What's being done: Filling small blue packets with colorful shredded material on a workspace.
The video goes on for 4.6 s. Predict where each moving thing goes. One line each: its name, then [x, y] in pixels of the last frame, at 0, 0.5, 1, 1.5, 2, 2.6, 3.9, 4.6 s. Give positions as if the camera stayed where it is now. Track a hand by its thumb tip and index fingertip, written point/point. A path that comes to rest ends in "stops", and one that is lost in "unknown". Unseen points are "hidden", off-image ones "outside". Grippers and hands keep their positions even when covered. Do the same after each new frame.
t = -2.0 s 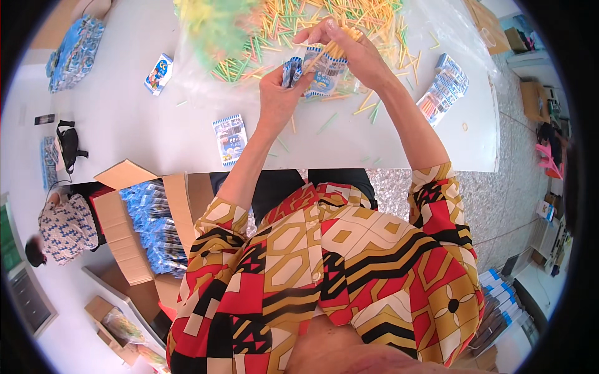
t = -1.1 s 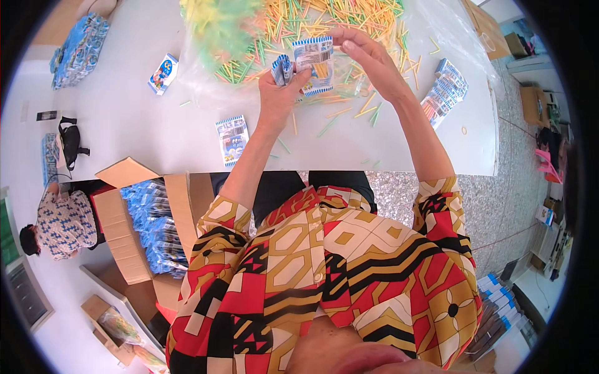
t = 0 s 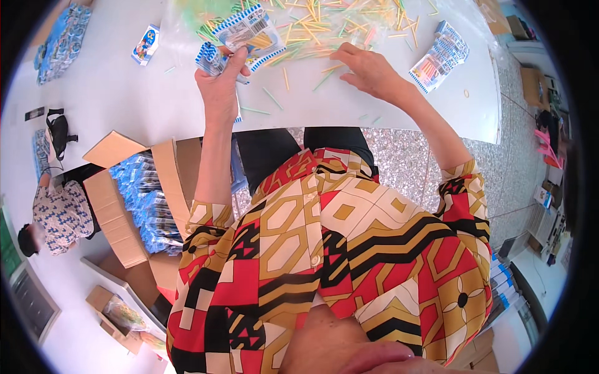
bundle of empty blue packets: [212, 59] [234, 70] [254, 73] [243, 75] [242, 74] [251, 74] [216, 75] [230, 82]
small blue and clear packet: [249, 36] [267, 54] [283, 56] [267, 63] [262, 61] [247, 71] [227, 63] [247, 61]
single yellow stick: [332, 68] [332, 47] [332, 5] [273, 27] [286, 31] hidden hidden hidden
single yellow stick: [285, 79] [285, 79] [285, 79] [285, 79] [285, 79] [285, 79] hidden [303, 68]
left hand: [244, 52]/[235, 50] [263, 66]/[256, 67] [278, 69]/[273, 64] [268, 71]/[265, 67] [265, 70]/[261, 67] [266, 71]/[262, 68] [237, 70]/[236, 69] [250, 73]/[249, 74]
right hand: [344, 72]/[337, 59] [336, 76]/[332, 73] [332, 7]/[326, 10] [293, 35]/[280, 29] [299, 31]/[289, 22] [272, 34]/[273, 28] [275, 92]/[269, 89] [319, 66]/[309, 60]

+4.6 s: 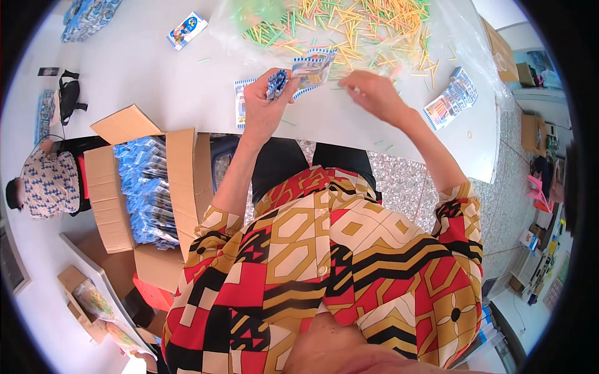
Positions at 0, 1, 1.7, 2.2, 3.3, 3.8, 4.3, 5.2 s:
bundle of empty blue packets: [276, 85] [290, 90] [294, 77] [330, 92] [296, 90] [288, 90] [289, 91] [296, 90]
small blue and clear packet: [313, 70] [328, 74] [373, 84] [441, 103] [448, 102] stops
small blue and clear packet: hidden hidden hidden hidden hidden [310, 91] [309, 94] [325, 88]
left hand: [297, 81]/[294, 82] [312, 88]/[309, 87] [323, 80]/[321, 70] [334, 79]/[345, 76] [310, 89]/[314, 83] [310, 97]/[305, 83] [316, 104]/[309, 89] [320, 99]/[313, 91]
right hand: [352, 88]/[344, 81] [355, 59]/[345, 45] [393, 71]/[390, 67] [455, 102]/[452, 98] [321, 77]/[332, 74] [318, 83]/[323, 81] [315, 88]/[309, 80] [331, 78]/[330, 71]

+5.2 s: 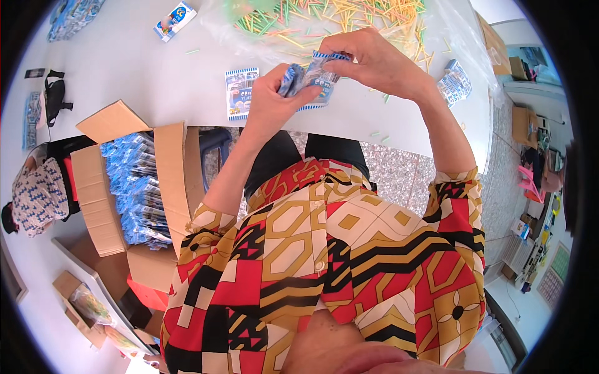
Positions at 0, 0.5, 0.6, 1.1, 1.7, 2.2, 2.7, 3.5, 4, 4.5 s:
bundle of empty blue packets: [291, 80] [280, 86] [281, 83] [302, 78] [295, 82] [265, 71] [253, 78] [268, 78] stops
small blue and clear packet: [322, 79] [316, 77] [317, 73] [338, 73] [325, 73] [294, 62] [284, 67] [298, 68] [296, 68] [293, 69]
left hand: [317, 90]/[309, 81] [309, 91]/[303, 90] [311, 89]/[304, 89] [334, 84]/[323, 81] [329, 88]/[320, 76] [297, 75]/[286, 59] [286, 78]/[277, 65] [298, 79]/[293, 69] stops
right hand: [329, 67]/[328, 60] [325, 81]/[317, 61] [334, 75]/[327, 51] [351, 81]/[353, 72] [399, 46]/[394, 37] [380, 9]/outside [367, 5]/outside [364, 14]/[357, 9] [358, 22]/[351, 8] [341, 33]/[344, 15]

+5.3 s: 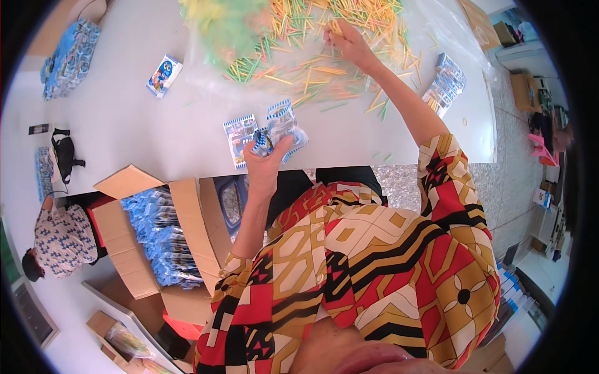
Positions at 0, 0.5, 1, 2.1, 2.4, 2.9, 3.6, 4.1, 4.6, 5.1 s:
bundle of empty blue packets: [261, 143] [269, 141] [265, 141] [254, 137] [262, 146] [256, 151] [267, 160] [272, 160] [269, 152] [266, 152]
small blue and clear packet: [285, 128] [299, 126] [291, 125] [269, 126] [275, 141] [262, 151] [269, 154] [273, 151] stops
bunch of yellow sticks: [335, 30] [368, 32] [351, 18] hidden hidden [257, 151] [267, 148] [269, 141] [270, 139] [285, 115]
left hand: [288, 139]/[283, 128] [297, 138]/[289, 127] [293, 137]/[286, 125] [277, 134]/[273, 130] [284, 144]/[279, 141] [276, 151]/[271, 150] [279, 155]/[272, 150] [281, 153]/[274, 150] [290, 150]/[285, 146] [287, 150]/[282, 143]
right hand: [327, 38]/[323, 35] [352, 25]/[349, 28] [332, 18]/[328, 20] [317, 15]/[308, 28] [302, 44]/[277, 73] [255, 89]/[240, 116] [226, 90]/[228, 116] [232, 83]/[231, 106] [250, 90]/[249, 116] [248, 107]/[248, 130]

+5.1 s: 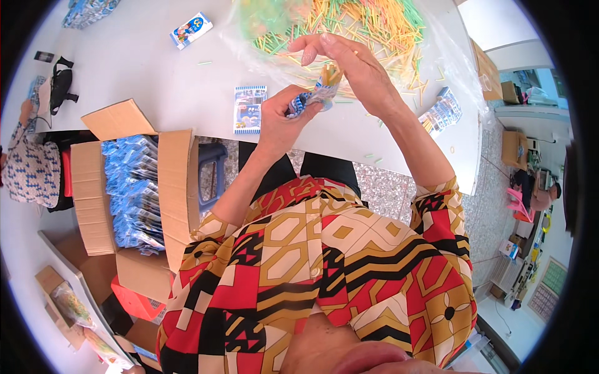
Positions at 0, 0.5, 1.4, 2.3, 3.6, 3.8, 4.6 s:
bundle of empty blue packets: [298, 105] [299, 98] [275, 91] [305, 88] [292, 101] [287, 100] [265, 96]
small blue and clear packet: [324, 93] [326, 87] [303, 79] [352, 97] [427, 123] stops
bunch of yellow sticks: [330, 75] [331, 68] [307, 63] [351, 103] hidden hidden hidden
left hand: [320, 107]/[315, 100] [321, 103]/[317, 96] [301, 94]/[297, 86] [330, 95]/[326, 91] [308, 99]/[313, 98] [301, 98]/[308, 93] [291, 98]/[291, 85]
right hand: [326, 41]/[307, 66] [326, 35]/[299, 46] [327, 62]/[320, 57] [361, 98]/[355, 89] [310, 91]/[312, 85] [302, 91]/[303, 88] [303, 83]/[304, 76]

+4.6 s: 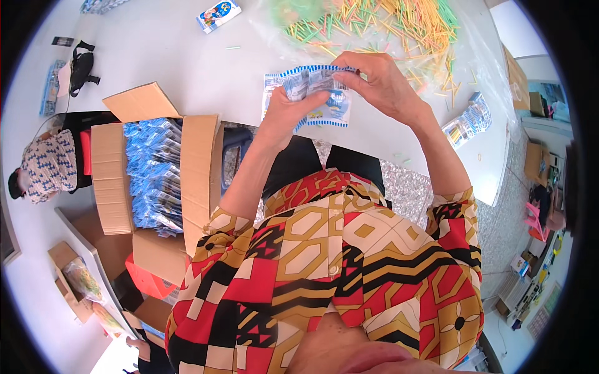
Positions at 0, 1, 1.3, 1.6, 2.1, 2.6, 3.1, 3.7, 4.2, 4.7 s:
bundle of empty blue packets: [298, 89] [292, 87] [290, 93] [290, 91] [297, 94] [294, 119] [236, 105] [257, 100] [275, 100] [278, 95]
small blue and clear packet: [330, 94] [328, 84] [325, 83] [322, 84] [327, 93] [318, 112] [264, 91] [288, 90] [307, 92] [311, 90]
left hand: [324, 93]/[325, 80] [317, 93]/[316, 83] [319, 95]/[317, 86] [320, 96]/[316, 88] [321, 99]/[314, 96] [312, 122]/[303, 120] [265, 101]/[254, 88] [286, 98]/[271, 81] [306, 100]/[294, 82] [308, 97]/[296, 78]
right hand: [338, 79]/[339, 72] [331, 75]/[325, 65] [336, 77]/[331, 59] [342, 87]/[337, 67] [340, 95]/[338, 84] [337, 107]/[341, 101] [322, 110]/[327, 96] [353, 112]/[349, 103] [394, 56]/[395, 52] [391, 58]/[394, 50]

